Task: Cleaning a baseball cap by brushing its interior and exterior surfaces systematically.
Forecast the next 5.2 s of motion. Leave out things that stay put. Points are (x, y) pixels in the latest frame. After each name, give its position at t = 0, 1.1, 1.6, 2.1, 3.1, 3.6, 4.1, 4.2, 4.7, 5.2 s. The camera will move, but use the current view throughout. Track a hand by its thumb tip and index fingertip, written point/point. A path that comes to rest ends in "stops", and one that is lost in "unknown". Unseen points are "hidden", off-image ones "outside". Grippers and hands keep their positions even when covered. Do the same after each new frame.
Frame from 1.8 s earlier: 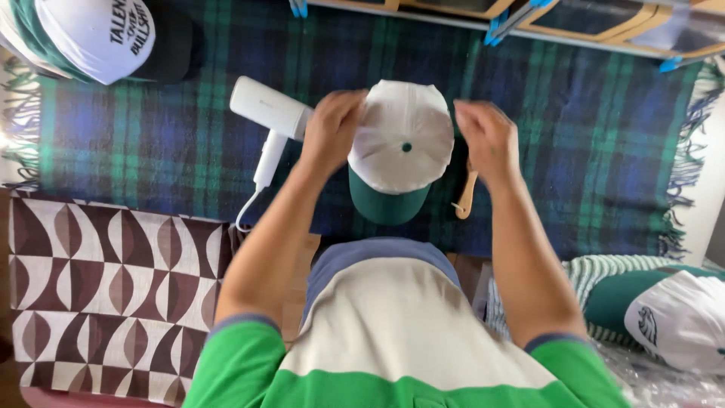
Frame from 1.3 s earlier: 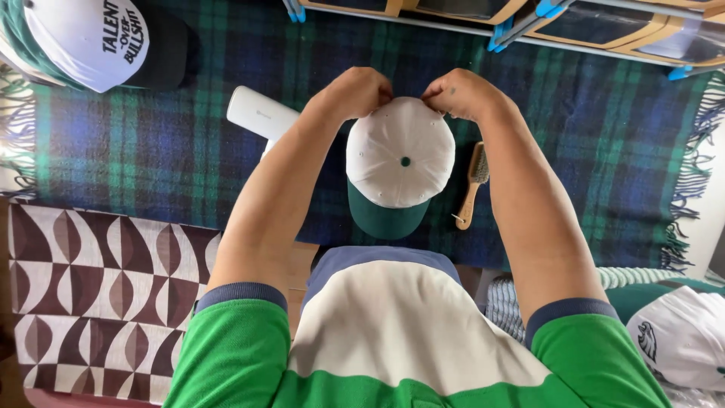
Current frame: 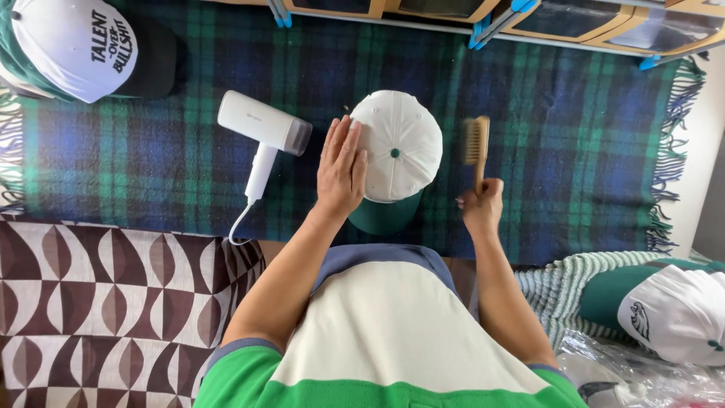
wooden cleaning brush: (479, 153) (463, 138) (472, 139) (461, 135) (475, 104) (459, 114) (455, 98) (458, 121) (469, 132) (454, 168)
left hand: (362, 152)/(359, 123) (379, 92)/(385, 90) (371, 94)/(387, 96) stops
right hand: (473, 193)/(480, 185) (465, 184)/(476, 162) (485, 185)/(487, 161) (472, 184)/(472, 160) (480, 153)/(477, 134) (478, 141)/(471, 134) (470, 138)/(464, 128) (469, 146)/(457, 144) (470, 177)/(479, 157) (455, 202)/(456, 191)

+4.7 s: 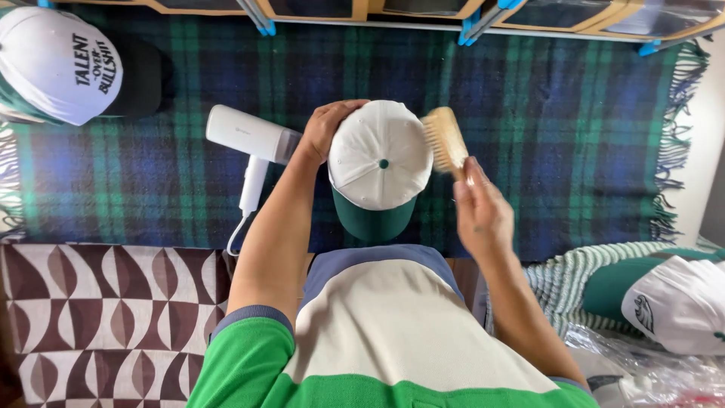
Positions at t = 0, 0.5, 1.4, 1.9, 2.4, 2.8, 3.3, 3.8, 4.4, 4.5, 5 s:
wooden cleaning brush: (449, 146) (437, 173) (424, 197) (369, 246) (403, 220) (392, 223) (409, 208) (446, 176) (447, 197) (453, 196) (441, 178)
left hand: (352, 103)/(368, 102) (352, 105)/(368, 104) (352, 108)/(369, 106) (350, 108)/(368, 107) (350, 107)/(365, 105) (348, 105)/(361, 101) (365, 115)/(369, 100) (370, 119)/(374, 104) (369, 115)/(370, 100) (367, 117)/(369, 102) (364, 110)/(365, 100)
right hand: (458, 184)/(466, 163) (445, 208)/(446, 196) (425, 234)/(430, 229) (394, 267)/(395, 254) (430, 224)/(437, 230) (423, 213)/(420, 215) (435, 204)/(435, 195) (445, 204)/(443, 210) (442, 226)/(446, 225) (453, 226)/(450, 227) (445, 199)/(435, 206)

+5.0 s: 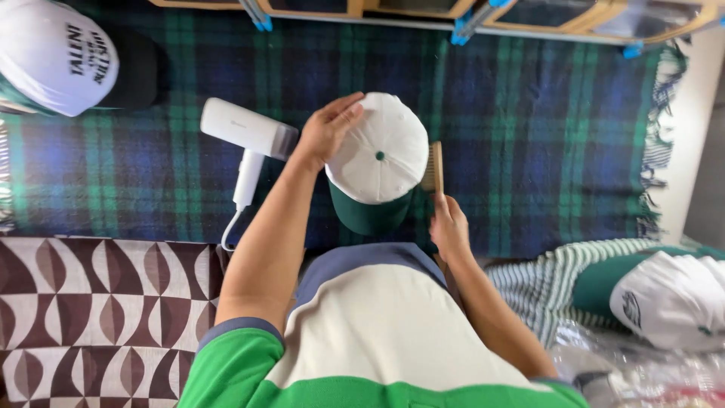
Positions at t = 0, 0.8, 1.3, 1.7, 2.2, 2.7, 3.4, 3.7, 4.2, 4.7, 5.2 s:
wooden cleaning brush: (436, 173) (420, 112) (364, 126) (390, 98) (339, 116) (316, 117) (341, 161) (371, 176) (337, 179) (319, 172) (351, 172)
left hand: (361, 103)/(362, 94) (372, 153)/(373, 126) (333, 140)/(332, 135) (379, 111)/(371, 115) (311, 149)/(321, 118) (305, 137)/(303, 110) (329, 199)/(329, 172) (355, 210)/(361, 185) (315, 221)/(330, 184) (320, 195)/(311, 173) (342, 206)/(344, 183)
right hand: (440, 194)/(430, 201) (422, 164)/(434, 147) (422, 141)/(417, 141) (426, 114)/(419, 115) (404, 99)/(395, 95) (411, 95)/(404, 96) (382, 88)/(384, 94) (368, 95)/(365, 93) (368, 91)/(371, 97) (371, 89)/(374, 95) (377, 88)/(380, 92)

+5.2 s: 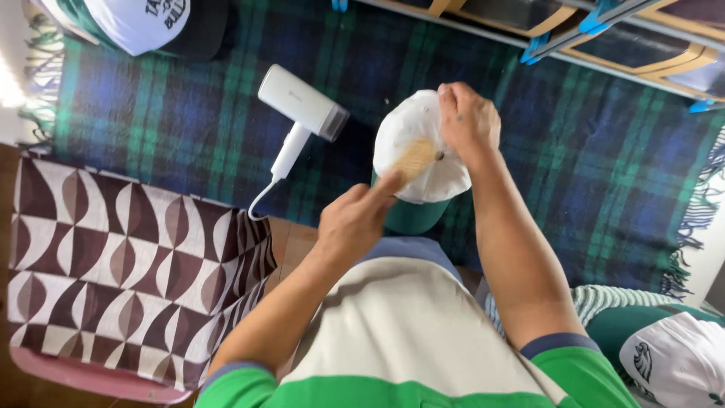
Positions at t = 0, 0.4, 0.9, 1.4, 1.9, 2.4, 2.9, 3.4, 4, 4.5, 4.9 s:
wooden cleaning brush: (408, 167) (363, 137) (383, 153) (412, 133) (377, 107) (407, 73) (450, 137) (396, 181) (377, 212) (358, 184) (383, 180)
left hand: (389, 199)/(399, 176) (358, 174)/(351, 142) (370, 193)/(373, 165) (379, 166)/(400, 142) (366, 118)/(366, 103) (380, 88)/(390, 68) (418, 167)/(437, 136) (383, 205)/(383, 183) (361, 222)/(355, 216) (324, 169)/(334, 174) (366, 199)/(349, 203)
right hand: (446, 89)/(445, 93) (451, 86)/(451, 98) (450, 86)/(452, 100) (452, 96)/(456, 100) (463, 97)/(450, 97) (465, 103)/(452, 107) (477, 90)/(465, 99) (469, 97)/(458, 104) stops

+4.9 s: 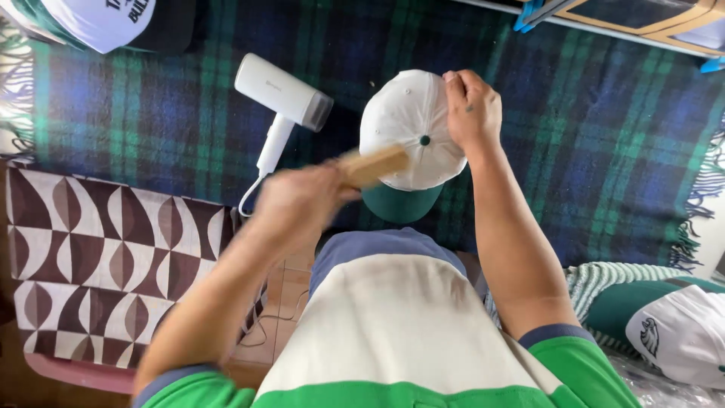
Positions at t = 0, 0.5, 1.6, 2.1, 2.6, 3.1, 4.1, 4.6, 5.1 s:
wooden cleaning brush: (369, 169) (363, 164) (388, 198) (389, 134) (338, 159) (413, 139) (474, 126) (388, 211) (361, 201)
left hand: (352, 191)/(335, 196) (360, 196)/(353, 195) (368, 198)/(358, 196) (370, 165)/(361, 158) (333, 180)/(327, 185) (392, 162)/(379, 164) (371, 189)/(349, 165) (365, 186)/(368, 177) (336, 171)/(361, 184)
right hand: (453, 74)/(445, 81) (454, 71)/(448, 83) (451, 74)/(448, 83) (454, 75)/(451, 84) (452, 74)/(447, 84) (454, 74)/(447, 80) (479, 164)/(491, 141) (414, 230)/(414, 210) (379, 221)/(385, 212)

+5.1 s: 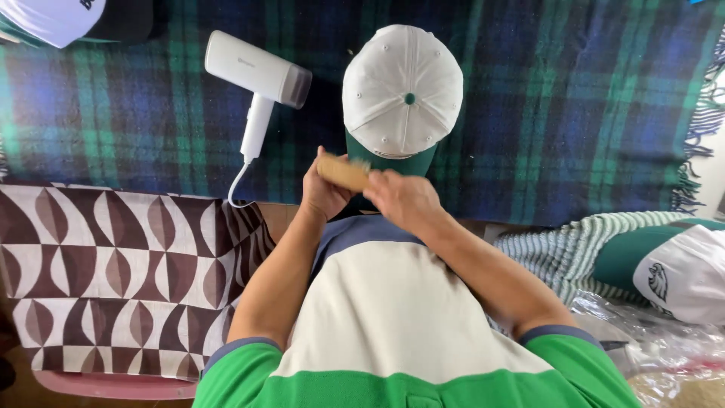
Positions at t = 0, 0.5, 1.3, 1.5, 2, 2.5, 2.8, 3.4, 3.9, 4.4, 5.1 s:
wooden cleaning brush: (348, 175) (440, 169) (404, 168) (484, 155) (430, 181) (431, 157) (429, 187) (427, 144) (478, 118) (468, 94) (394, 39)
left hand: (320, 148)/(347, 159) (349, 157)/(354, 154) (349, 160)/(354, 161) (349, 158)/(355, 159) (351, 158)/(357, 160) (350, 159)/(356, 161) (350, 157)/(356, 160) (349, 158)/(355, 159) (347, 158)/(354, 159) (348, 158)/(355, 159) (384, 84)/(383, 66)
right hand: (369, 193)/(374, 183) (454, 184)/(462, 174) (431, 168)/(436, 164) (496, 174)/(505, 166) (437, 197)/(453, 188) (433, 174)/(442, 174) (435, 202)/(448, 196) (439, 172)/(448, 165) (480, 145)/(470, 146) (484, 113)/(471, 120) (401, 133)/(395, 112)

